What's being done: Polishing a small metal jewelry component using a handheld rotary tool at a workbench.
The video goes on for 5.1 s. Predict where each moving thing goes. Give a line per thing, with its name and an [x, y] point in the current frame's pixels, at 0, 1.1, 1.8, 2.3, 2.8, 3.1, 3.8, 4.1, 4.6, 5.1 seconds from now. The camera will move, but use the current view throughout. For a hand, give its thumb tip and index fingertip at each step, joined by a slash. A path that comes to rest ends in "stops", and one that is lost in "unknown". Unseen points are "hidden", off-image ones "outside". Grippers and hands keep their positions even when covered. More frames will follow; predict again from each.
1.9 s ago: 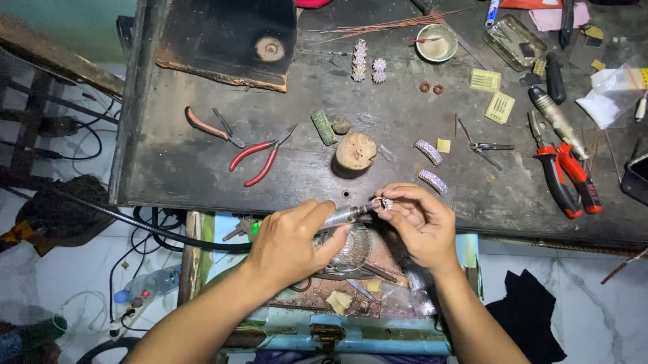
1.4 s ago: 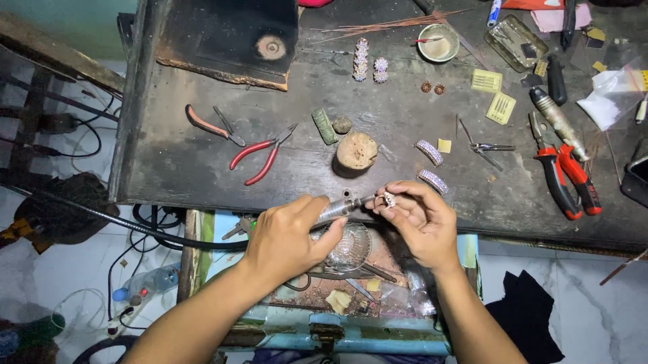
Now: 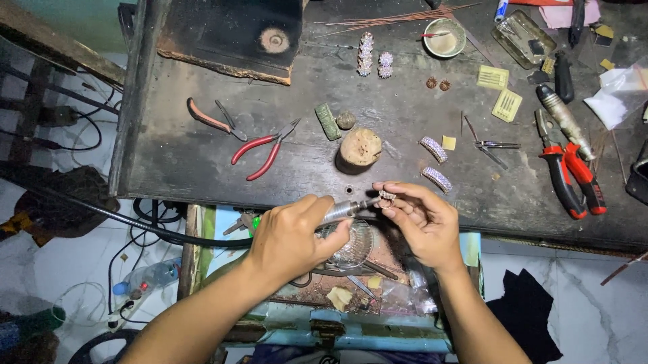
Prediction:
left hand: [346, 223]/[333, 209] [345, 225]/[331, 218] [344, 223]/[328, 219] stops

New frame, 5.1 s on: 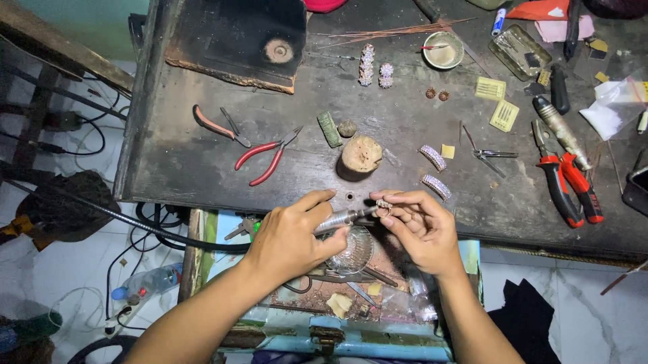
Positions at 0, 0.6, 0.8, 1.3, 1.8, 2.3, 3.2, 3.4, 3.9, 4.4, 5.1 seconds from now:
silver rotary tool handpiece with black flexible shaft: [338, 219] [335, 207] [333, 206] [338, 204] [345, 210] stops
left hand: [344, 231]/[327, 224] [339, 220]/[325, 214] [337, 219]/[329, 205] [338, 218]/[333, 204] [341, 226]/[341, 206] [339, 223]/[339, 204] [340, 226]/[340, 205] stops
right hand: [383, 218]/[387, 197] [396, 205]/[395, 191] [394, 208]/[400, 190] [390, 207]/[399, 196] [386, 204]/[396, 199] [387, 203]/[396, 197] [387, 204]/[396, 198] [388, 204]/[397, 198] [384, 202]/[394, 196] stops

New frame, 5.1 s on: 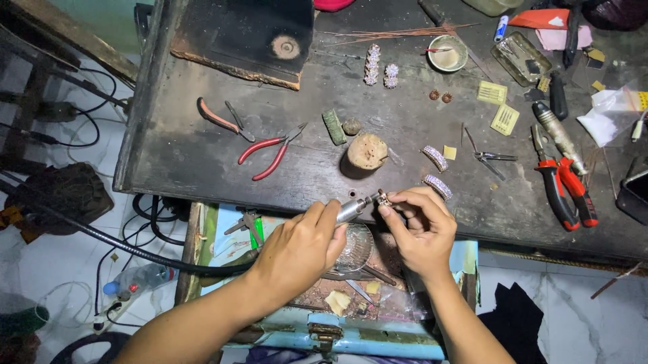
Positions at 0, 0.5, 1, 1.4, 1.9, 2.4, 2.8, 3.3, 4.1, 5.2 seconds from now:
small jeweled metal ring: [383, 198] [382, 197] [385, 198] [384, 198] [385, 199] [386, 199] [389, 198] [382, 200] [388, 198] [394, 191]
right hand: [381, 205]/[391, 198] [380, 206]/[389, 200] [384, 204]/[393, 198] [383, 205]/[391, 197] [385, 205]/[392, 198] [384, 205]/[392, 198] [390, 202]/[396, 195] [381, 207]/[388, 201] [391, 201]/[397, 195] [393, 201]/[402, 190]

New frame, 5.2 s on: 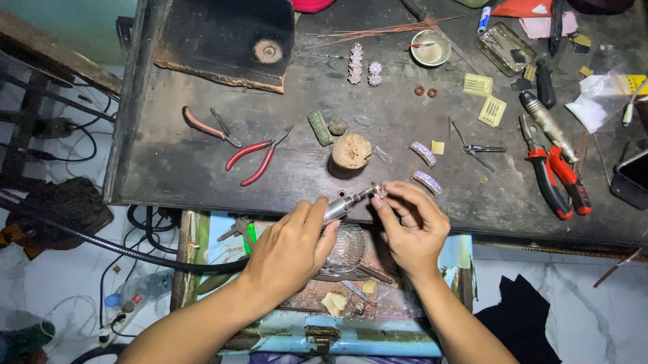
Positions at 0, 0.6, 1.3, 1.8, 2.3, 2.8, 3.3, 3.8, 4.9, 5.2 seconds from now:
left hand: [335, 225]/[327, 201] [337, 228]/[328, 205] [336, 228]/[326, 203] [334, 227]/[326, 201] [335, 229]/[326, 206] [334, 231]/[326, 207] [333, 229]/[326, 208] [334, 231]/[327, 208] [333, 226]/[323, 217] [339, 227]/[324, 219]
right hand: [378, 202]/[387, 191] [369, 206]/[378, 195] [367, 206]/[376, 194] [367, 205]/[375, 198] [367, 206]/[374, 196] [366, 207]/[375, 198] [365, 206]/[374, 198] [368, 208]/[376, 200] [384, 206]/[395, 202] [381, 208]/[403, 181]

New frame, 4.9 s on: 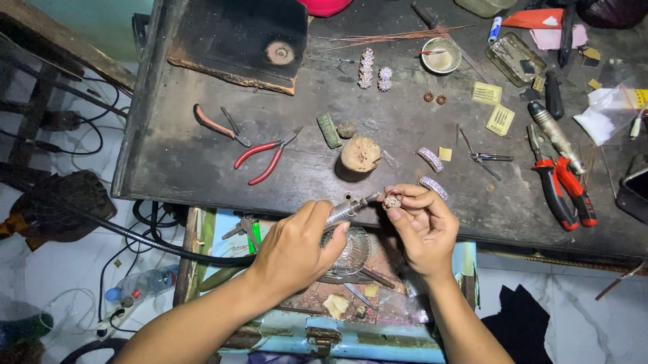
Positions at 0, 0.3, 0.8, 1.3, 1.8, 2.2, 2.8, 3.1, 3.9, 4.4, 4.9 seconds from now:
right hand: [393, 209]/[404, 205] [391, 210]/[413, 185] [385, 213]/[398, 193] [384, 213]/[395, 193] stops

